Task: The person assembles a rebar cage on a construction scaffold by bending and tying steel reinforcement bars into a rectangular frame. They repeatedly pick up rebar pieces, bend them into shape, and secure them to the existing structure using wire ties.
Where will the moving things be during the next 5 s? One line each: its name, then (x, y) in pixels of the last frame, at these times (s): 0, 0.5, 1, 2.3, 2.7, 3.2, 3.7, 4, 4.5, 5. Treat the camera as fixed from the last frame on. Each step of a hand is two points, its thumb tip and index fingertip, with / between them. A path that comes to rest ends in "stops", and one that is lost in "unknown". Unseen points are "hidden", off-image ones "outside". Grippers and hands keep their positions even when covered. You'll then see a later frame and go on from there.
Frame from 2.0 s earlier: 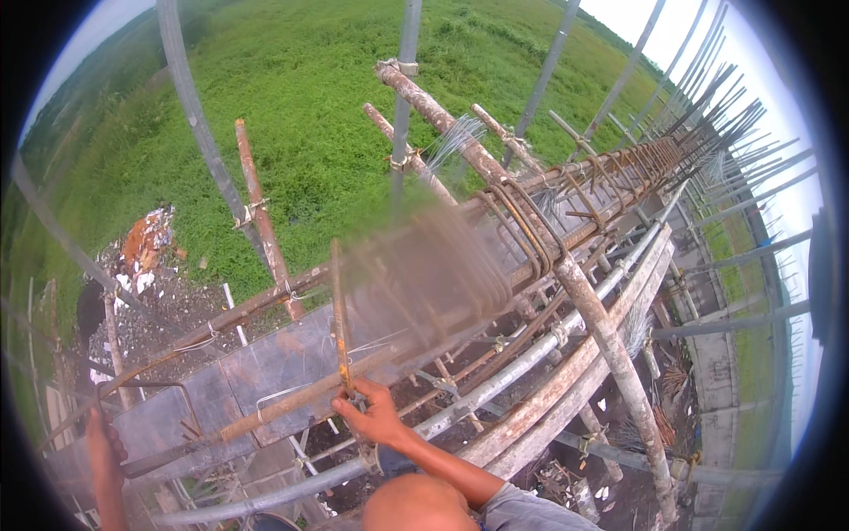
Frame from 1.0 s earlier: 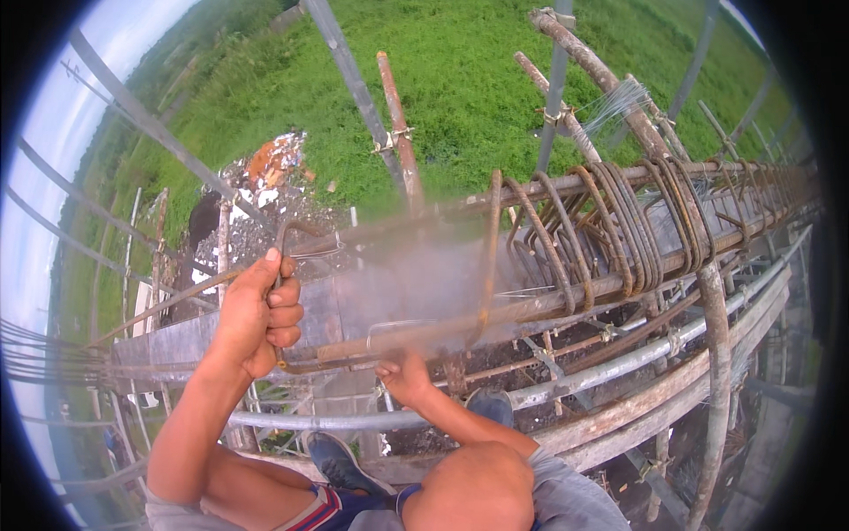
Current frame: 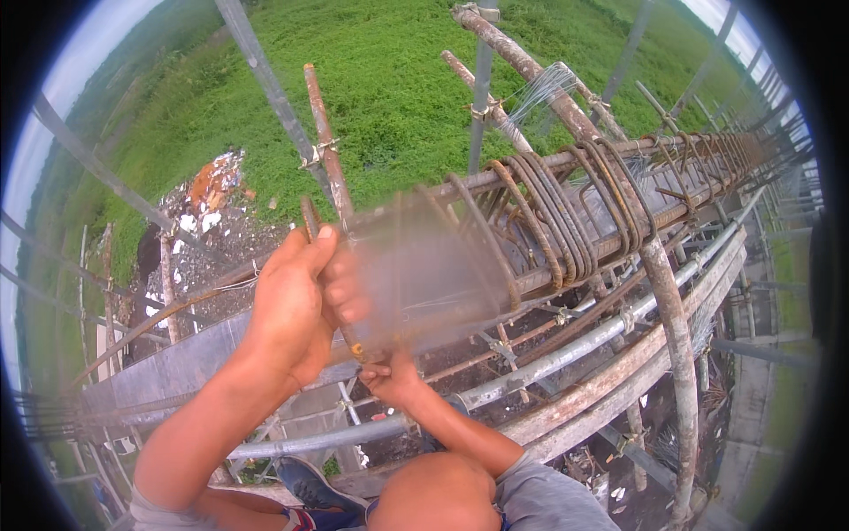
rectangular rebar stirrup: (332, 281) (358, 280) (354, 285) (377, 280) (372, 282) (382, 273) (372, 293) (347, 290) hidden hidden
left hand: (328, 231)/(339, 240) (336, 256)/(345, 245) (311, 254)/(319, 247) (307, 250)/(322, 264) (302, 250)/(315, 259) (316, 251)/(321, 271) (321, 247)/(332, 250) (313, 302)/(298, 289) (595, 289)/(591, 221) (564, 274)/(553, 237)
right hand: (386, 338)/(376, 347) (474, 336)/(466, 334) (574, 276)/(579, 266) (549, 262)/(571, 242) (558, 251)/(572, 235) (553, 274)/(562, 248) (569, 313)/(575, 316) (651, 360)/(681, 330) (642, 359)/(655, 341) (643, 359)/(649, 342)

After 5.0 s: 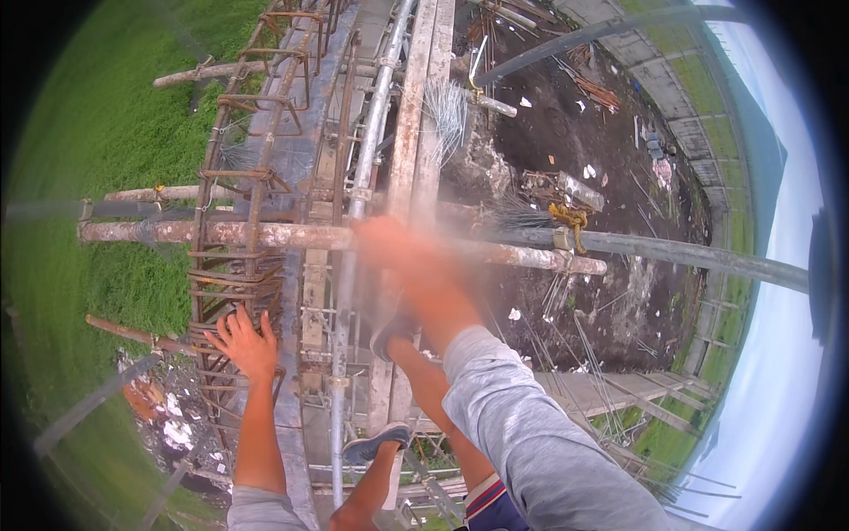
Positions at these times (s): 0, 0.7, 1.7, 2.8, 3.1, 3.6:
left hand: (262, 314)/(240, 307) (259, 330)/(233, 321) (792, 367)/(797, 331) (706, 39)/(698, 8) (694, 30)/(690, 22) (695, 31)/(693, 24)
right hand: (368, 248)/(362, 231) (761, 290)/(753, 292) (765, 275)/(764, 278) (749, 297)/(742, 298) (746, 306)/(738, 307) (740, 304)/(725, 321)

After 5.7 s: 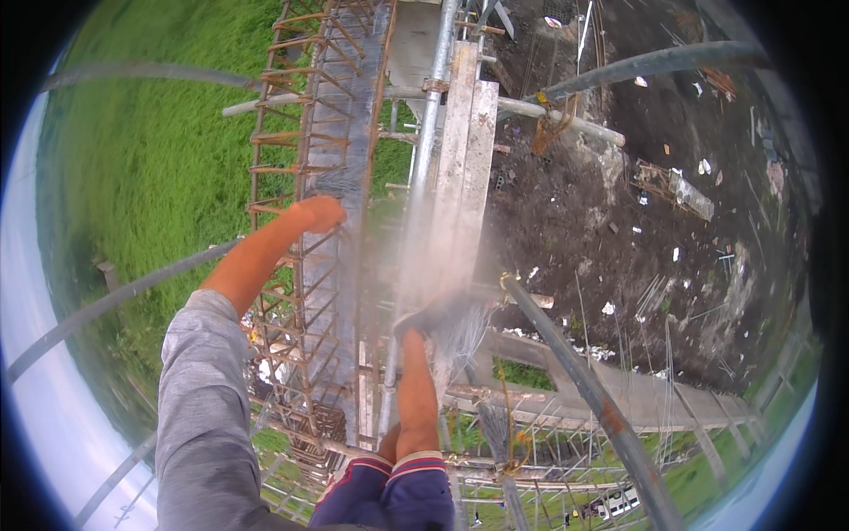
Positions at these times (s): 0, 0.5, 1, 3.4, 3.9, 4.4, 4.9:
pair of rusty rebar stirrups: (548, 133) (548, 133) (548, 133) (560, 111) (642, 168) (604, 231) (677, 314)
bent rebar hook tool: hidden hidden hidden hidden hidden outside (705, 528)
left hand: (333, 229)/(335, 224) (315, 271)/(309, 256) (332, 313)/(318, 309) (582, 116)/(570, 103) (663, 169)/(655, 167) (657, 241)/(651, 252) (683, 422)/(697, 382)

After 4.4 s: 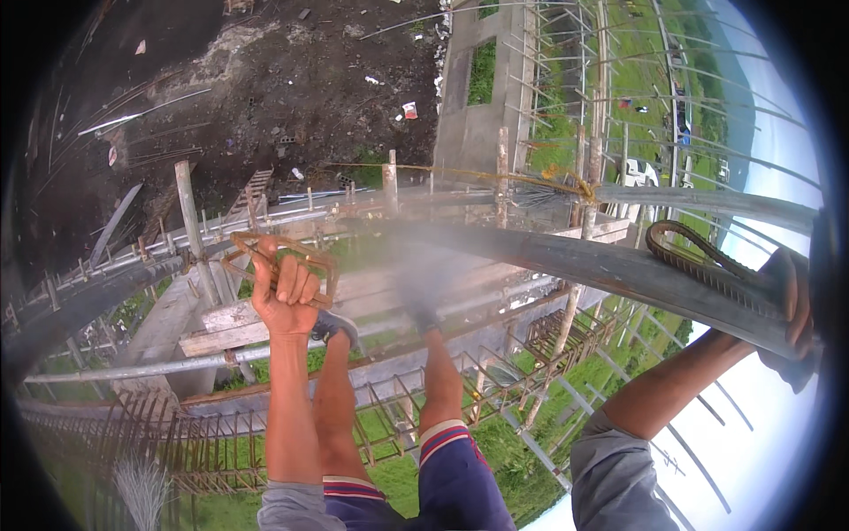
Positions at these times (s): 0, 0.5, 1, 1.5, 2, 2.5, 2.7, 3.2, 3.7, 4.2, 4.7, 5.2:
pair of rusty rebar stirrups: (281, 269) (405, 315) (581, 284) (567, 252) (475, 308) (489, 321) (489, 319) (416, 309) (470, 316) (601, 363) (684, 291) (673, 281)
bent rebar hook tool: (703, 260) (776, 343) (735, 219) (709, 176) (596, 297) (740, 185) (728, 172) (725, 163) (729, 163) (724, 165) hidden hidden
left hand: (255, 259)/(271, 257) (509, 340)/(443, 230) (618, 280)/(598, 233) (565, 248)/(531, 215) (492, 216)/(442, 166) (502, 233)/(455, 200) (486, 250)/(469, 253) (397, 231)/(353, 199) (480, 338)/(419, 330) (617, 335)/(606, 340) (700, 329)/(696, 301) (683, 297)/(680, 289)

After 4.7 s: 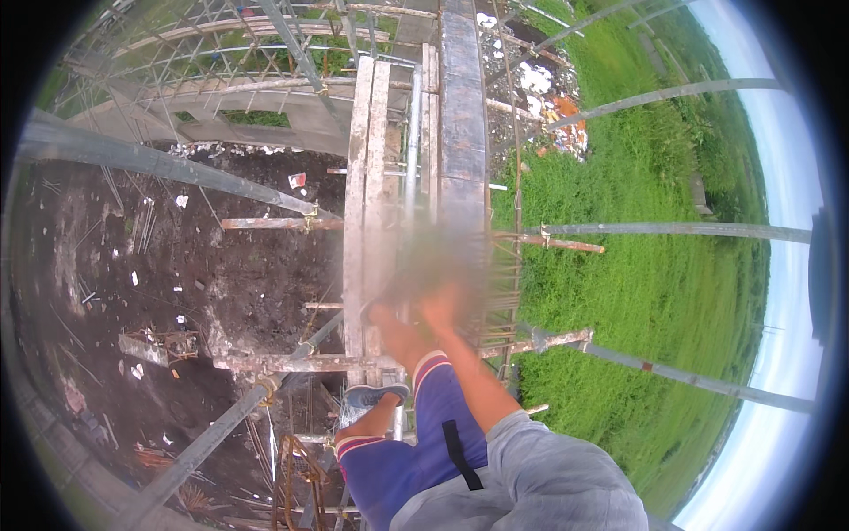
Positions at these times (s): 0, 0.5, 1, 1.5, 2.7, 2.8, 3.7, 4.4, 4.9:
pair of rusty rebar stirrups: (299, 485) (322, 325) (385, 213) (434, 213) (460, 151) (459, 150) (458, 142) (467, 151) (472, 147)
left hand: outside/(297, 522) (333, 383)/(320, 380) (389, 249)/(370, 246) (441, 231)/(429, 244) (455, 125)/(448, 137) (455, 122)/(448, 134) (471, 107)/(461, 117) (476, 126)/(476, 122) (489, 130)/(484, 130)
right hand: (426, 267)/(421, 272) (476, 236)/(488, 238) (477, 244)/(487, 237) (472, 245)/(483, 238) (476, 243)/(487, 238) (481, 235)/(494, 229) (472, 195)/(476, 197) (452, 182)/(455, 176) (454, 183)/(457, 181)

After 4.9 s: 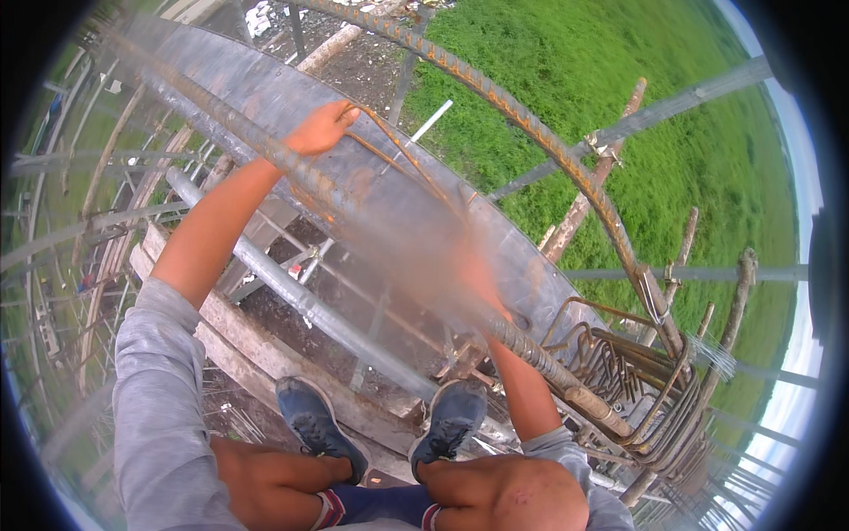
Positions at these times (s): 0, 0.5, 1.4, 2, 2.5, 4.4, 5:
pair of rusty rebar stirrups: (378, 179) (391, 190) (395, 192) (399, 203) (399, 210) (398, 239) (401, 243)
left hand: (363, 109)/(355, 115) (378, 113)/(363, 124) (383, 108)/(364, 128) (348, 119)/(336, 152) (340, 135)/(338, 163) (316, 192)/(326, 214) (311, 205)/(318, 227)
right hand: (433, 286)/(433, 279) (437, 292)/(432, 285) (437, 245)/(441, 244) (478, 246)/(498, 233) (471, 250)/(483, 248) (446, 252)/(455, 244) (481, 249)/(495, 231)

